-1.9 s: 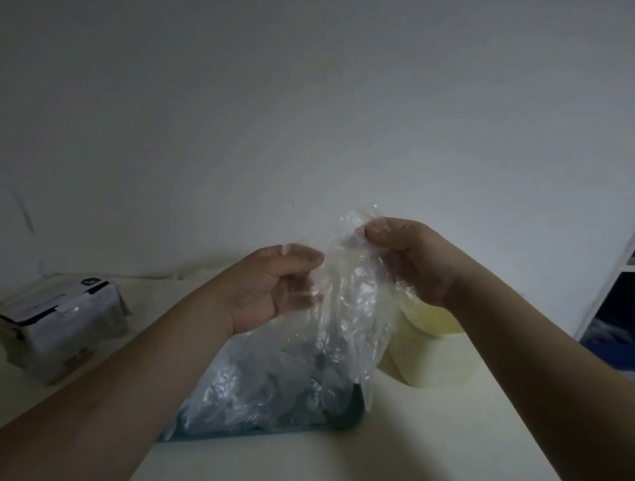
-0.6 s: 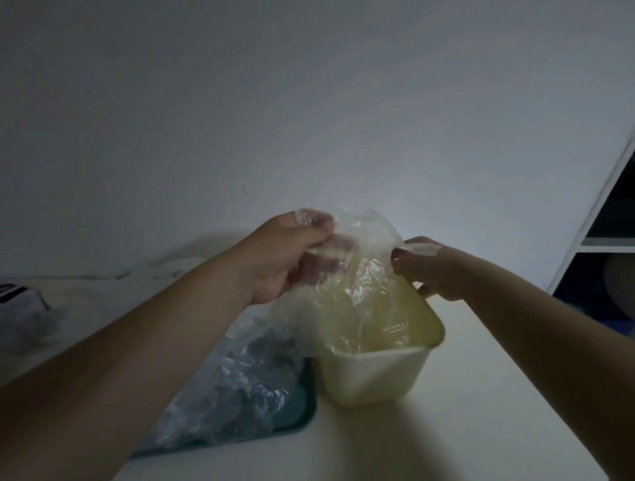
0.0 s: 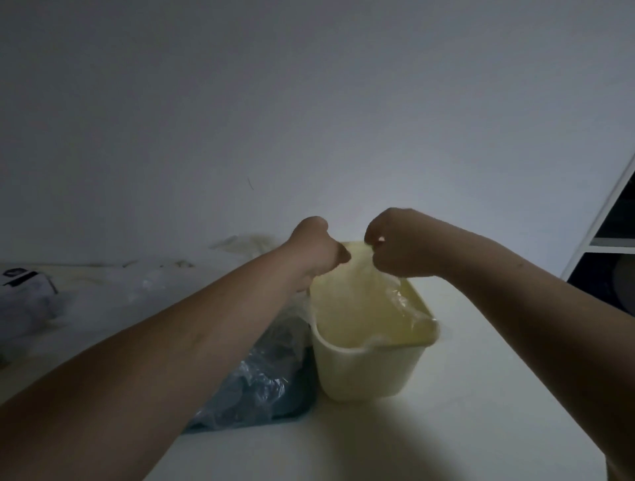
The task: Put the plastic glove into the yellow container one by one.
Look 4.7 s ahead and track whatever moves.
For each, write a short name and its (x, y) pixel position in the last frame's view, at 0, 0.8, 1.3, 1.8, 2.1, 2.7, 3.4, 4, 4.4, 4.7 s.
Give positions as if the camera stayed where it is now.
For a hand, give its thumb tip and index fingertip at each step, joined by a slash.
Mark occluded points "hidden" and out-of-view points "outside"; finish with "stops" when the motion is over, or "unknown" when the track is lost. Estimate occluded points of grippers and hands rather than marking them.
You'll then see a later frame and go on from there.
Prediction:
clear plastic glove: hidden hidden (229, 355) (169, 310) (181, 295) (204, 353) (185, 294) (227, 332) (240, 331) (247, 321)
left hand: (348, 254)/(324, 227) (235, 326)/(248, 322) (204, 342)/(219, 341) (127, 224)/(152, 231) (142, 211)/(166, 210) (190, 314)/(187, 231) (188, 294)/(198, 290) (161, 329)/(151, 334) (123, 252)/(130, 287) (163, 261)/(167, 279)
right hand: (380, 252)/(373, 254) (298, 268)/(291, 275) (261, 291)/(250, 280) (202, 271)/(216, 246) (211, 260)/(199, 269) (191, 332)/(192, 311) (195, 261)/(184, 276) (220, 270)/(218, 277) (235, 288)/(231, 298) (244, 278)/(250, 281)

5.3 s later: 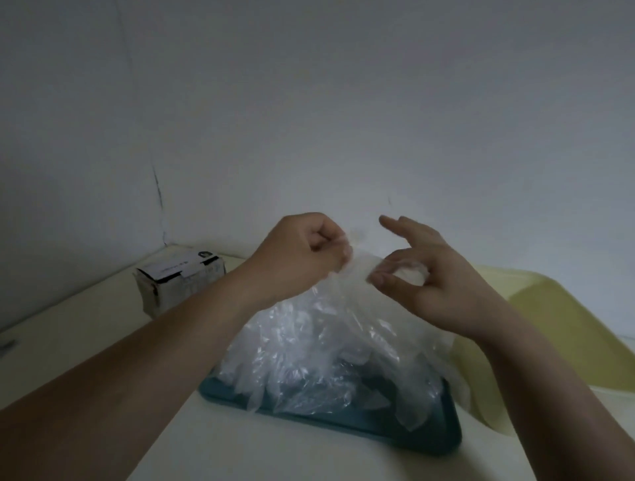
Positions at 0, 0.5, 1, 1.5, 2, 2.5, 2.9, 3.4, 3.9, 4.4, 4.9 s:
clear plastic glove: (402, 332) (405, 319) (431, 319) (434, 333) (487, 335) (514, 303) (528, 336) hidden hidden hidden hidden
clear plastic glove: hidden (357, 312) (364, 306) (363, 322) (403, 324) (410, 279) (462, 245) (529, 307) (510, 319) hidden hidden
left hand: (344, 245)/(342, 246) (349, 270)/(342, 274) (338, 226)/(344, 228) (363, 235)/(361, 209) (390, 234)/(390, 227) (405, 236)/(415, 239) (454, 205)/(463, 208) (498, 282)/(511, 279) (489, 255)/(469, 244) (429, 273)/(425, 259) (372, 306)/(369, 270)
right hand: (372, 274)/(368, 279) (413, 260)/(410, 272) (432, 267)/(428, 274) (400, 272)/(414, 287) (451, 280)/(466, 295) (536, 254)/(533, 259) (514, 287)/(510, 288) (570, 252)/(566, 247) (492, 345)/(485, 318) (509, 285)/(498, 290) (379, 399)/(403, 374)

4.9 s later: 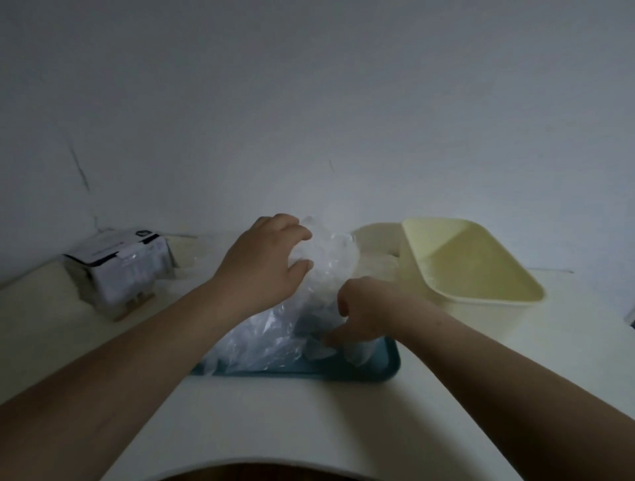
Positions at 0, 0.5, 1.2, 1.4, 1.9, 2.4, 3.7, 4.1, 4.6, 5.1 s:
clear plastic glove: (317, 268) (269, 283) (283, 305) (285, 304) (301, 285) (289, 347) (304, 259) (317, 277) (339, 276) (331, 288)
left hand: (315, 262)/(311, 230) (245, 217)/(247, 236) (283, 254)/(255, 191) (303, 266)/(301, 226) (287, 228)/(293, 260) (288, 271)/(250, 309) (281, 218)/(282, 213) (278, 273)/(268, 284) (303, 201)/(285, 189) (283, 215)/(277, 220)
right hand: (329, 345)/(350, 321) (292, 280)/(314, 290) (305, 270)/(309, 264) (301, 260)/(302, 248) (315, 231)/(303, 246) (299, 325)/(303, 341) (329, 245)/(308, 244) (337, 241)/(323, 240) (344, 238)/(332, 237) (353, 245)/(344, 251)

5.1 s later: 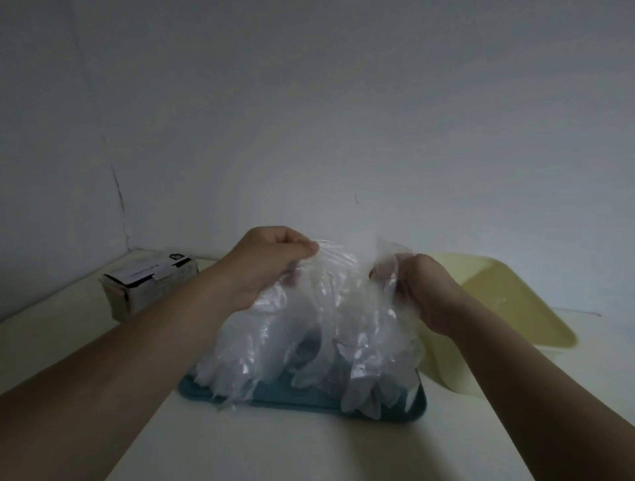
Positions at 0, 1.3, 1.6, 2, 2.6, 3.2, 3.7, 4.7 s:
clear plastic glove: (362, 322) (410, 281) (486, 281) (465, 299) (481, 326) hidden hidden hidden
clear plastic glove: hidden hidden hidden hidden (369, 337) (330, 266) (356, 311) (371, 305)
left hand: (317, 249)/(311, 253) (386, 249)/(373, 248) (429, 261)/(421, 266) (437, 282)/(430, 282) (369, 339)/(375, 311) (327, 230)/(333, 237) (346, 293)/(341, 257) (320, 274)/(319, 306)
right hand: (382, 280)/(373, 286) (420, 224)/(412, 233) (486, 246)/(484, 249) (474, 273)/(479, 259) (467, 294)/(460, 302) (377, 233)/(358, 252) (363, 269)/(357, 280) (382, 256)/(376, 267)

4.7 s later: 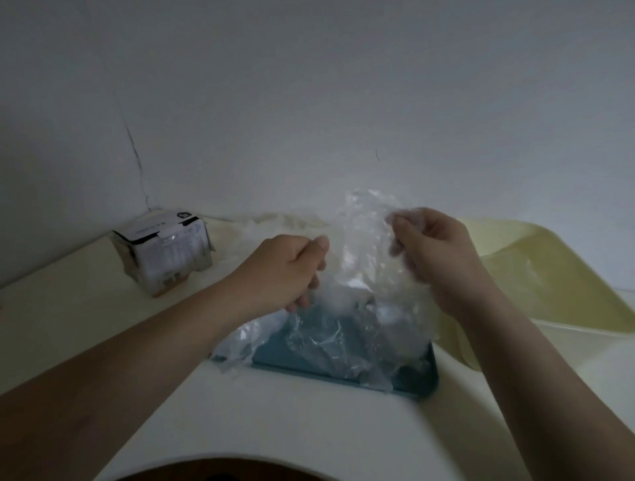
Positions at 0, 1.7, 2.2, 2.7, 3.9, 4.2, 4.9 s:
clear plastic glove: (382, 273) (529, 268) hidden hidden hidden hidden hidden
clear plastic glove: (332, 332) (392, 237) (528, 258) (524, 282) hidden hidden hidden
clear plastic glove: hidden hidden hidden hidden (395, 307) (374, 295) (321, 313)
left hand: (323, 237)/(322, 271) (390, 163)/(407, 161) (511, 196)/(491, 203) (524, 257)/(510, 242) (384, 300)/(373, 312) (337, 240)/(339, 266) (321, 240)/(321, 262)
right hand: (398, 218)/(391, 230) (528, 204)/(534, 225) (532, 215)/(534, 214) (548, 246)/(536, 256) (393, 252)/(393, 253) (372, 275)/(368, 255) (357, 252)/(365, 232)

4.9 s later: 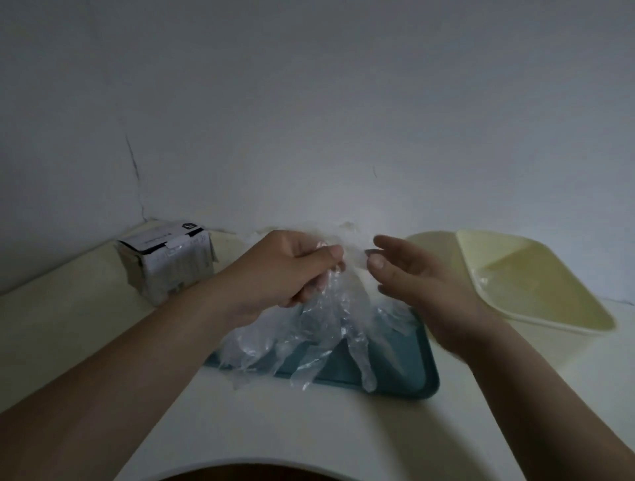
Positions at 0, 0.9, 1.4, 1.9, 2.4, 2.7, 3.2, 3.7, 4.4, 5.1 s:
clear plastic glove: (335, 317) (358, 364) (339, 329) (344, 327) (333, 310) (340, 301) (356, 293) (355, 309) (345, 288) (338, 248)
left hand: (335, 249)/(335, 271) (306, 344)/(329, 321) (294, 276)/(282, 301) (294, 226)/(296, 228) (343, 217)/(352, 224) (338, 230)/(330, 235) (333, 224)/(330, 236) (352, 223)/(323, 232) (337, 229)/(319, 247) (292, 160)/(297, 167)
right hand: (370, 261)/(371, 243) (340, 325)/(346, 336) (359, 295)/(356, 303) (344, 287)/(346, 297) (331, 252)/(324, 247) (363, 240)/(361, 248) (389, 249)/(386, 265) (352, 254)/(353, 262) (360, 259)/(360, 270) (380, 220)/(379, 226)

